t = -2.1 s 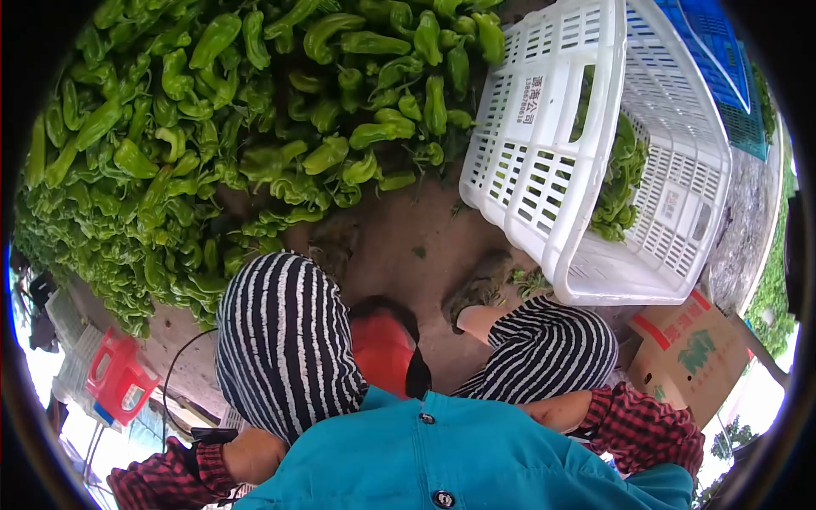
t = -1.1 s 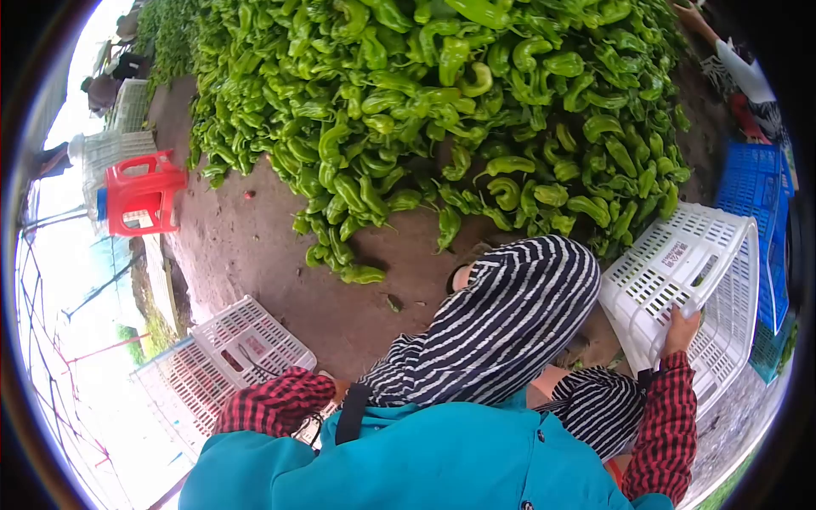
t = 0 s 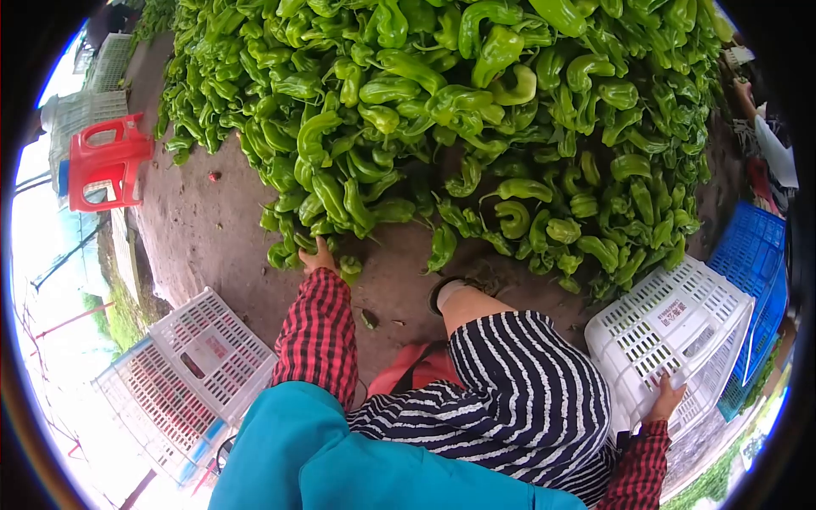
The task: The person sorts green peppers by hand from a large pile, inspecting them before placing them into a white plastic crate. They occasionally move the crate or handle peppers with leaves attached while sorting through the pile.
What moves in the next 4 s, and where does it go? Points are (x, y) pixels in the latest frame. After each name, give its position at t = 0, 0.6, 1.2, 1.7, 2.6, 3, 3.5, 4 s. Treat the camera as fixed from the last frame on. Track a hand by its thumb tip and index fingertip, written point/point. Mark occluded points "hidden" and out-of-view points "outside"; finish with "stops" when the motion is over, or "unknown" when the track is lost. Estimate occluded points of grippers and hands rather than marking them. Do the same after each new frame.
handful of green peppers: hidden (363, 197) (379, 199) (465, 195) (499, 201) stops
left hand: (326, 241)/(299, 250) (335, 190)/(312, 192) (397, 226)/(381, 212) (465, 232)/(452, 187) (384, 321)/(387, 308) (364, 276)/(338, 256) (367, 274)/(357, 227) (387, 261)/(368, 215)

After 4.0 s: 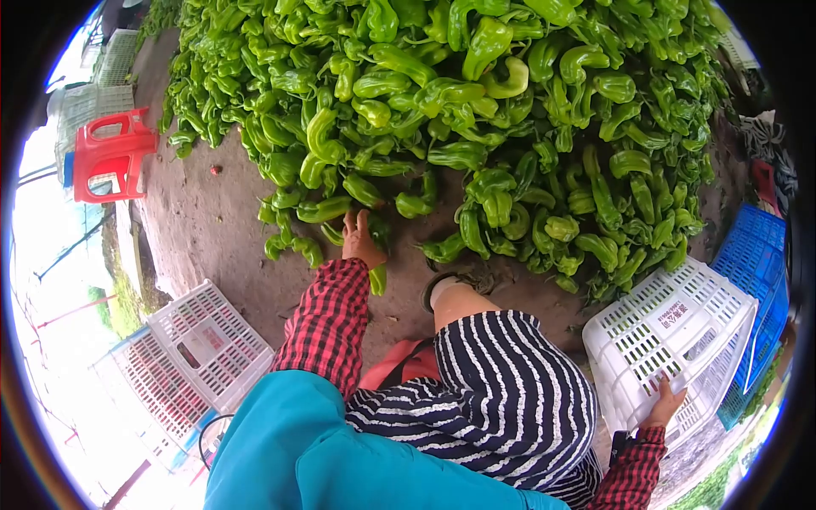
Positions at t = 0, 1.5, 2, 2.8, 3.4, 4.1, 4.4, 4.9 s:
pair of plump light green peppers: (372, 255) (543, 370) (697, 395) (714, 443) (683, 490) hidden hidden hidden
slender dark green pepper: hidden (603, 415) (666, 402) hidden hidden (673, 369) (647, 365) (598, 312)
left hand: (381, 255)/(363, 209) (587, 298)/(640, 328) (719, 356)/(730, 300) (733, 416)/(736, 398) (735, 448)/(749, 428) (375, 304)/(374, 303) (372, 232)/(370, 231) (392, 199)/(374, 198)
right hand: (665, 379)/(676, 368) (585, 461)/(646, 448) (676, 417)/(673, 387) (595, 393)/(607, 365) (606, 404)/(618, 375) (667, 395)/(675, 356) (624, 388)/(632, 357) (575, 330)/(580, 315)

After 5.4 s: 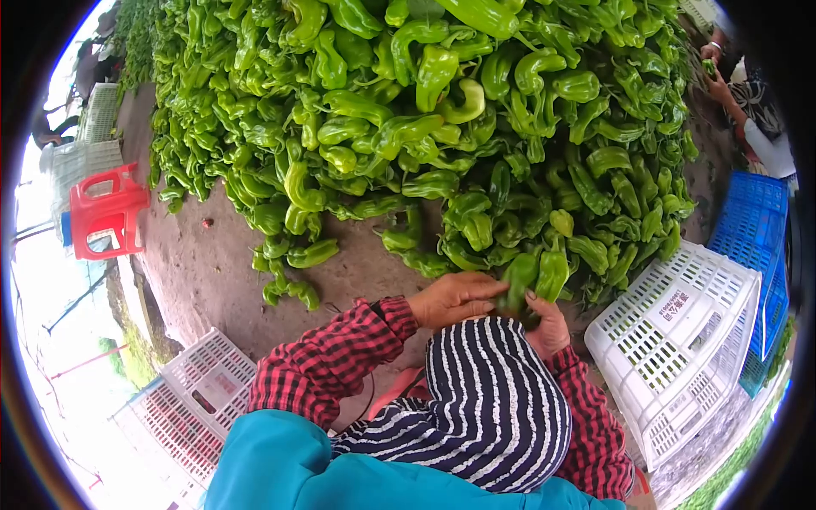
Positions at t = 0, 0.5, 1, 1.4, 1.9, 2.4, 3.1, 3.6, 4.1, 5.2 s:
slender dark green pepper: (552, 274) (578, 369) (579, 394) (564, 387) (601, 408) (587, 403) hidden hidden (602, 374) (599, 395)
ridged green pepper: (519, 280) (612, 352) (610, 387) (594, 386) (643, 404) (623, 414) hidden hidden (641, 392) (645, 402)
bunch of long green peppers: hidden hidden hidden hidden (380, 232) (597, 298) (707, 454) (710, 424) hidden hidden
left hand: (489, 309)/(505, 279) (371, 224)/(371, 198) (394, 254)/(388, 238) (407, 274)/(426, 249) (366, 251)/(384, 216) (546, 330)/(598, 258) (706, 471)/(722, 422) (669, 451)/(691, 450) (483, 307)/(486, 290) (470, 115)/(455, 83)
right hand: (528, 299)/(523, 276) (588, 384)/(585, 341) (583, 414)/(578, 382) (566, 412)/(566, 379) (607, 430)/(602, 385) (587, 417)/(603, 383) (606, 394)/(621, 364) (585, 394)/(601, 365) (596, 389)/(606, 366) (600, 412)/(609, 378)

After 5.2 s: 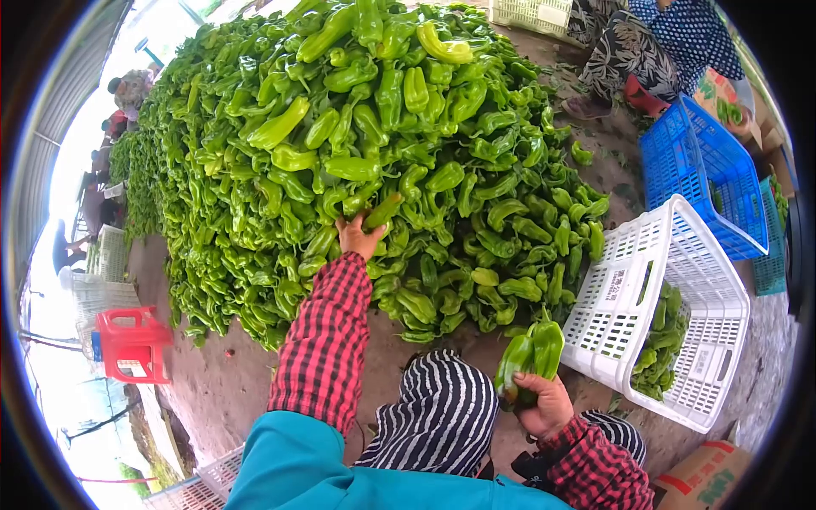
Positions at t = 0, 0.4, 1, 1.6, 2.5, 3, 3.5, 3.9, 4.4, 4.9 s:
slender dark green pepper: (514, 367) (511, 369) (524, 374) (522, 385) (522, 382) (531, 372) (519, 375) (521, 373) (528, 369) (540, 380)
ridged green pepper: (546, 351) (544, 353) (556, 358) (554, 367) (556, 367) (567, 357) (556, 361) (557, 357) (555, 361) (555, 378)
long and short green pepper bunch: hidden hidden hidden hidden hidden (308, 247) (309, 257) (313, 260) (389, 246) (685, 291)
left hand: (379, 231)/(366, 214) (383, 294)/(383, 269) (352, 216)/(349, 206) (377, 245)/(355, 231) (362, 370)/(371, 355) (326, 273)/(314, 261) (326, 278)/(316, 270) (291, 259)/(290, 251) (380, 220)/(417, 217) (739, 292)/(736, 290)
right hand: (519, 378)/(520, 353) (518, 381)/(519, 355) (530, 387)/(528, 359) (528, 397)/(528, 368) (528, 397)/(526, 367) (535, 386)/(537, 355) (523, 389)/(523, 359) (527, 386)/(527, 357) (525, 381)/(530, 359) (528, 377)/(538, 358)

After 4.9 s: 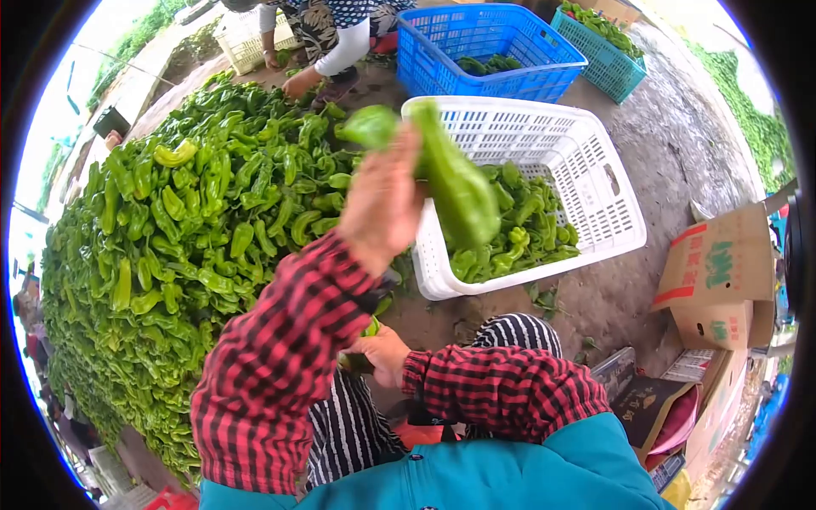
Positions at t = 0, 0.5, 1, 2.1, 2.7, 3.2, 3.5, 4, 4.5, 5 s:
slender dark green pepper: (358, 339) (342, 331) (333, 329) (339, 299) (342, 293) (341, 287) (301, 297) (319, 255) (340, 239) (333, 258)
ridged green pepper: (371, 329) (357, 316) (348, 316) (320, 314) (318, 292) (320, 290) (271, 300) (258, 296) (283, 284) (285, 285)
long and short green pepper bunch: (440, 172) (528, 229) (528, 229) hidden hidden hidden hidden hidden hidden hidden
small pale green pepper: hidden hidden hidden (525, 222) (540, 189) (548, 29) hidden hidden hidden hidden
left hand: (416, 136)/(436, 133) (226, 254)/(235, 239) (267, 376)/(262, 369) (362, 328)/(329, 274) (343, 300)/(328, 257) (333, 287)/(334, 249) (266, 298)/(295, 248) (267, 295)/(264, 262) (266, 285)/(270, 262) (274, 276)/(295, 260)
right hand: (341, 344)/(343, 325) (338, 345)/(341, 326) (331, 345)/(331, 324) (519, 247)/(507, 239) (553, 185)/(552, 174) (579, 76)/(589, 54) (454, 142)/(445, 139) (328, 266)/(326, 227) (355, 233)/(331, 239) (344, 245)/(328, 255)

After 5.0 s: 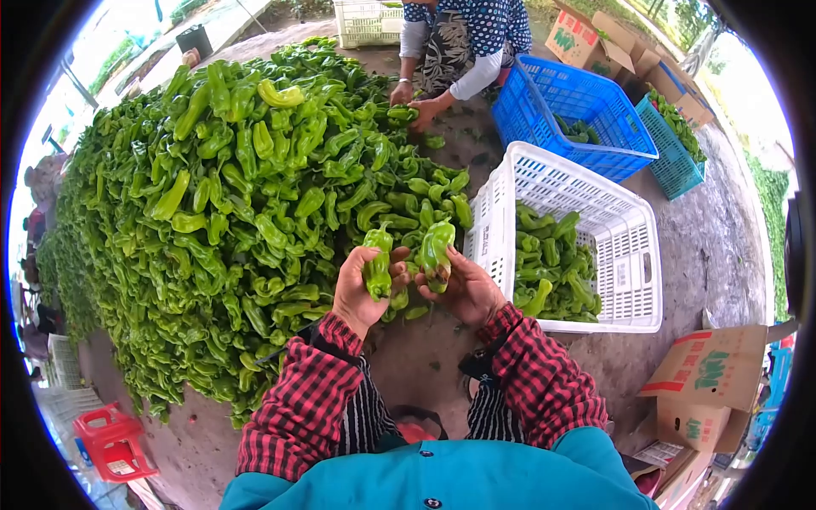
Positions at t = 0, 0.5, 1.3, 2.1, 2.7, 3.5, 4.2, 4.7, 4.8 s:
slender dark green pepper: (436, 254) (429, 265) (432, 261) (420, 262) (580, 111) hidden hidden hidden hidden
ridged green pepper: (377, 261) (391, 265) (410, 284) hidden hidden hidden hidden hidden hidden
left hand: (372, 250)/(394, 242) (383, 251)/(401, 240) (400, 252)/(408, 247) (413, 258)/(407, 243) (407, 253)/(394, 238) (361, 237)/(358, 230) (228, 194)/(202, 185) (271, 263)/(250, 250) (267, 262)/(251, 256)
right hand: (453, 246)/(430, 249) (443, 258)/(414, 257) (434, 270)/(425, 246) (416, 278)/(417, 253) (603, 157)/(562, 159) (410, 256)/(406, 256) (421, 286)/(414, 282) (414, 283)/(406, 281) (411, 286)/(404, 284)

